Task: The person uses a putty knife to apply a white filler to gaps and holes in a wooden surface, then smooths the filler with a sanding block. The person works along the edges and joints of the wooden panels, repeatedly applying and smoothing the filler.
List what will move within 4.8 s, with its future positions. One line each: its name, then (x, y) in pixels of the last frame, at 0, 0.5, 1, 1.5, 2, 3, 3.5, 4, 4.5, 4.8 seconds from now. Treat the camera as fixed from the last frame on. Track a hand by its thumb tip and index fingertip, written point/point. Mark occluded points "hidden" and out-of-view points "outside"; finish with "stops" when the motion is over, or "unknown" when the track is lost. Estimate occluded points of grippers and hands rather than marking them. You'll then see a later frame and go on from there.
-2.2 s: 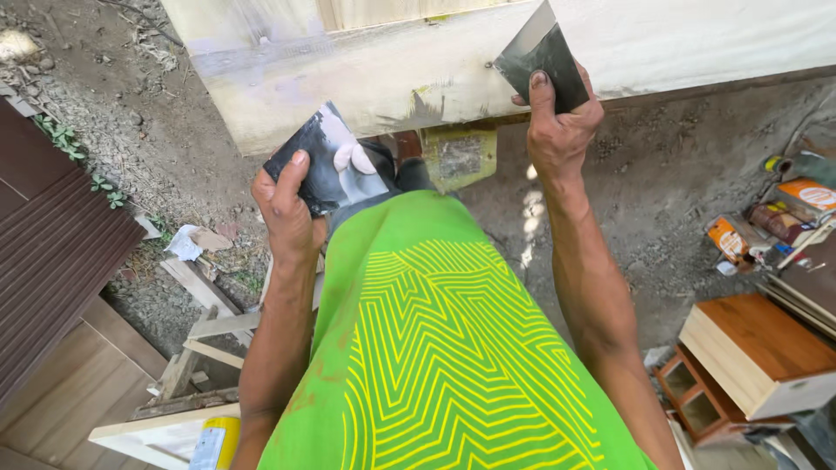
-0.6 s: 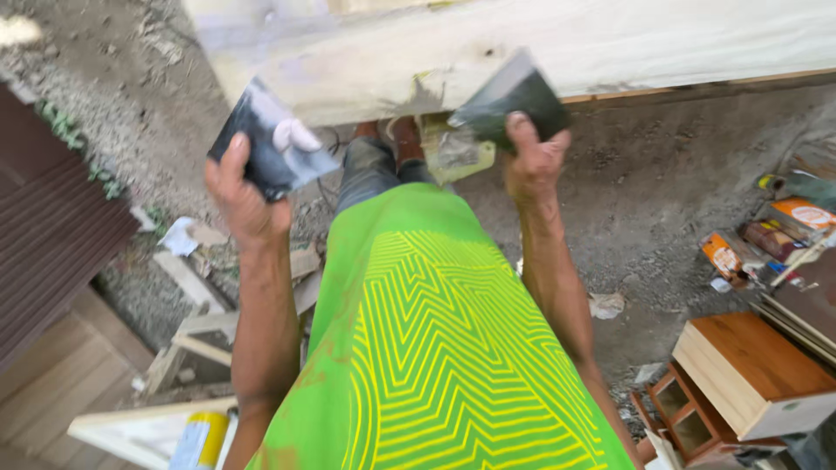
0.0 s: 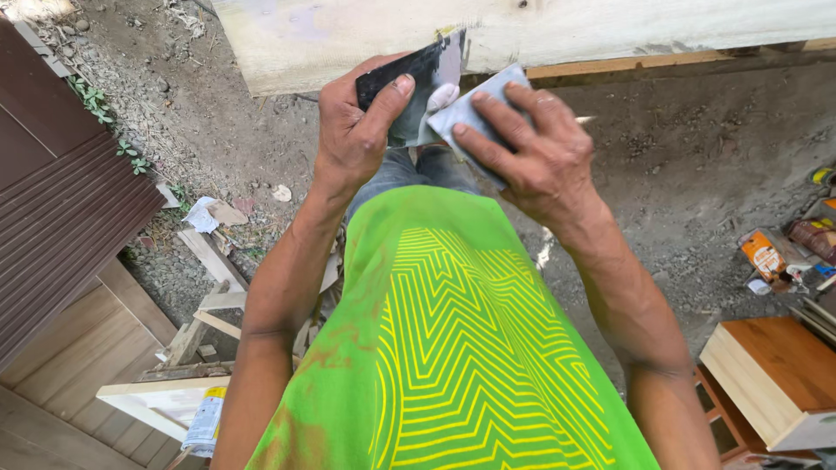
dark metal scraper with filler: (415, 89) (265, 55) (268, 55) (257, 62) (251, 64) (250, 68) (220, 58) (236, 60) (229, 73) (343, 104)
gray metal putty scraper: (481, 120) (472, 64) (472, 52) (446, 65) (462, 84) (486, 99) (421, 107) (525, 107) (377, 113) (463, 175)
left hand: (403, 82)/(412, 62) (228, 43)/(246, 26) (235, 49)/(250, 38) (226, 62)/(242, 54) (217, 63)/(231, 53) (214, 61)/(232, 47) (177, 49)/(198, 34) (198, 50)/(217, 38) (181, 55)/(198, 41) (321, 79)/(334, 64)
right hand: (460, 160)/(459, 129) (470, 83)/(436, 57) (480, 95)/(448, 60) (447, 93)/(414, 68) (453, 122)/(430, 100) (481, 133)/(459, 105) (409, 127)/(401, 90) (498, 122)/(501, 100) (368, 138)/(354, 94) (448, 183)/(457, 148)

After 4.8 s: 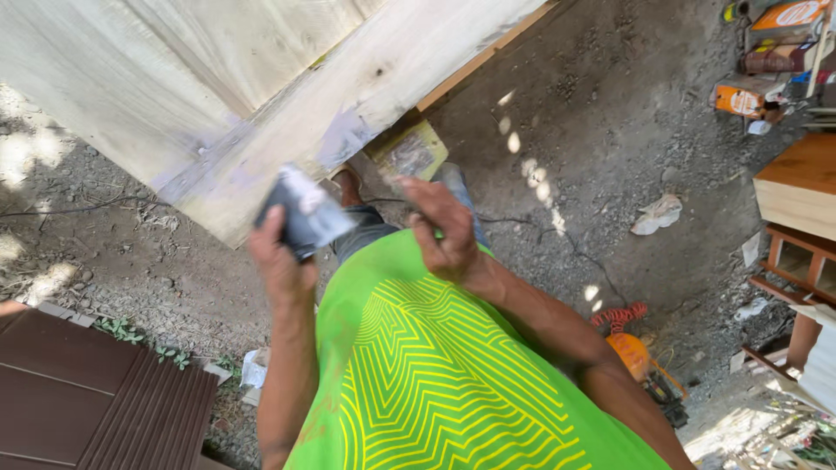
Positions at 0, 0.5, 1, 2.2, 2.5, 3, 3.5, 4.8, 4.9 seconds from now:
dark metal scraper with filler: (303, 213) (526, 94) outside outside outside outside outside stops
gray metal putty scraper: (415, 202) (593, 103) outside outside outside outside outside outside outside
left hand: (276, 206)/(279, 190) (515, 72)/(515, 62) outside outside outside outside outside outside outside
right hand: (410, 215)/(397, 187) (587, 128)/(593, 97) outside outside outside outside outside outside outside

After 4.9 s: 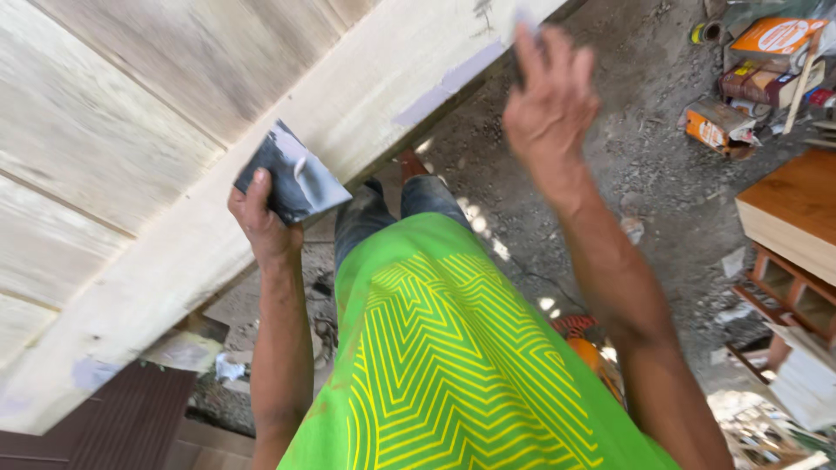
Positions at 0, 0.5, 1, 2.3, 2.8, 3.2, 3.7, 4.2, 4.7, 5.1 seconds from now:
dark metal scraper with filler: (291, 175) (297, 172) (292, 178) (310, 167) (544, 69) (632, 26) outside outside outside outside
gray metal putty scraper: (525, 46) (514, 51) (522, 13) (517, 70) (659, 69) (798, 2) outside outside outside outside
left hand: (264, 174)/(267, 153) (268, 167)/(275, 155) (265, 169)/(275, 158) (284, 157)/(289, 141) (536, 58)/(542, 40) (618, 1)/outside outside outside outside outside
right hand: (534, 75)/(524, 24) (504, 76)/(479, 49) (541, 55)/(498, 33) (535, 96)/(491, 63) (632, 128)/(661, 95) (797, 57)/outside outside outside outside outside

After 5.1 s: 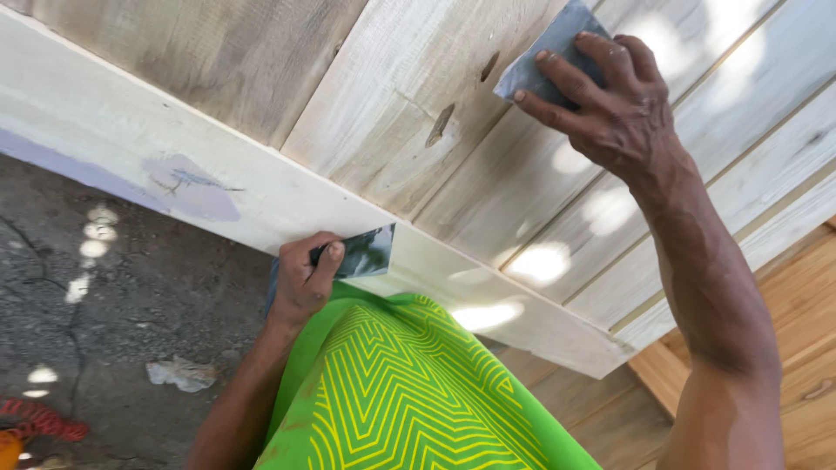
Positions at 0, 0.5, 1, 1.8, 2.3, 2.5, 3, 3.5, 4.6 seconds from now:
dark metal scraper with filler: (357, 253) (357, 241) (351, 226) (452, 146) (455, 136) (448, 186) (348, 212) stops
gray metal putty scraper: (555, 61) (536, 50) (525, 43) (518, 162) (517, 169) (535, 171) (544, 58) (542, 55) (536, 46)
left hand: (339, 241)/(344, 244) (336, 232)/(343, 238) (344, 225)/(348, 214) (436, 131)/(443, 122) (456, 153)/(457, 120) (436, 196)/(447, 169) (323, 212)/(341, 211) stops
right hand: (554, 99)/(524, 104) (528, 93)/(502, 92) (530, 72)/(512, 56) (526, 191)/(525, 163) (525, 169)/(520, 142) (540, 168)/(544, 139) (534, 101)/(513, 91) (550, 100)/(521, 102) (536, 88)/(509, 88)

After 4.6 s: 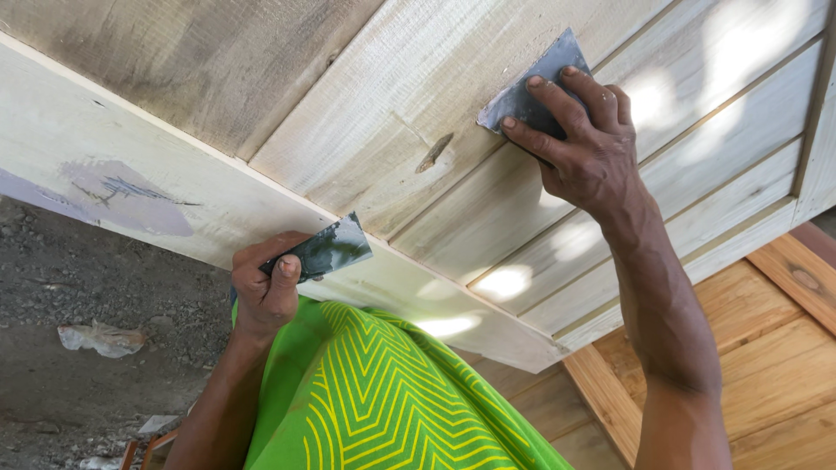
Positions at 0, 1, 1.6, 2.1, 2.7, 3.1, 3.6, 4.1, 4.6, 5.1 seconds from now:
dark metal scraper with filler: (320, 249) (414, 238) (493, 310) (531, 266) outside outside (506, 12) (651, 122) (744, 88) (731, 54)
gray metal putty scraper: (536, 89) (468, 284) (613, 353) (599, 295) outside outside (807, 52) (763, 228) (647, 236) (627, 191)
left hand: (294, 255)/(316, 240) (399, 231)/(415, 218) (499, 317)/(495, 281) (552, 260)/(543, 236) outside outside outside/(487, 10) (669, 82)/(639, 97) (781, 54)/(711, 77) (761, 24)/(714, 38)
right hand: (528, 129)/(503, 129) (456, 313)/(474, 309) (575, 349)/(579, 367) (564, 310)/(549, 318) (814, 21)/(777, 27) outside (775, 83)/outside (699, 241)/(709, 243) (630, 301)/(613, 271) (618, 247)/(603, 223)

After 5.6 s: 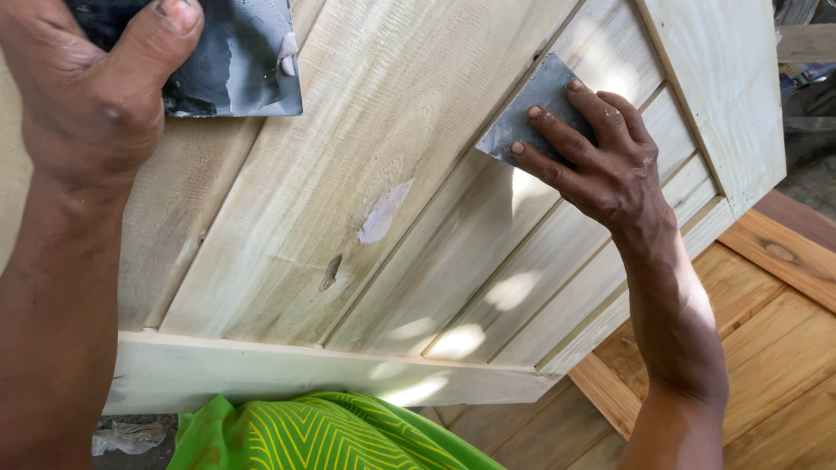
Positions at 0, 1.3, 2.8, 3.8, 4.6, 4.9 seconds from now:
dark metal scraper with filler: (209, 50) (241, 76) (283, 163) outside (287, 455) (47, 420)
gray metal putty scraper: (538, 115) (592, 99) (556, 418) outside outside (306, 440)
left hand: (174, 49)/(150, 91) (202, 33)/(211, 61) (255, 142)/(265, 122) outside/(229, 464) (283, 456)/(290, 425) outside/(19, 402)
right hand: (536, 148)/(513, 151) (617, 124)/(574, 117) (564, 429)/(574, 412) outside outside (289, 452)/(280, 437)

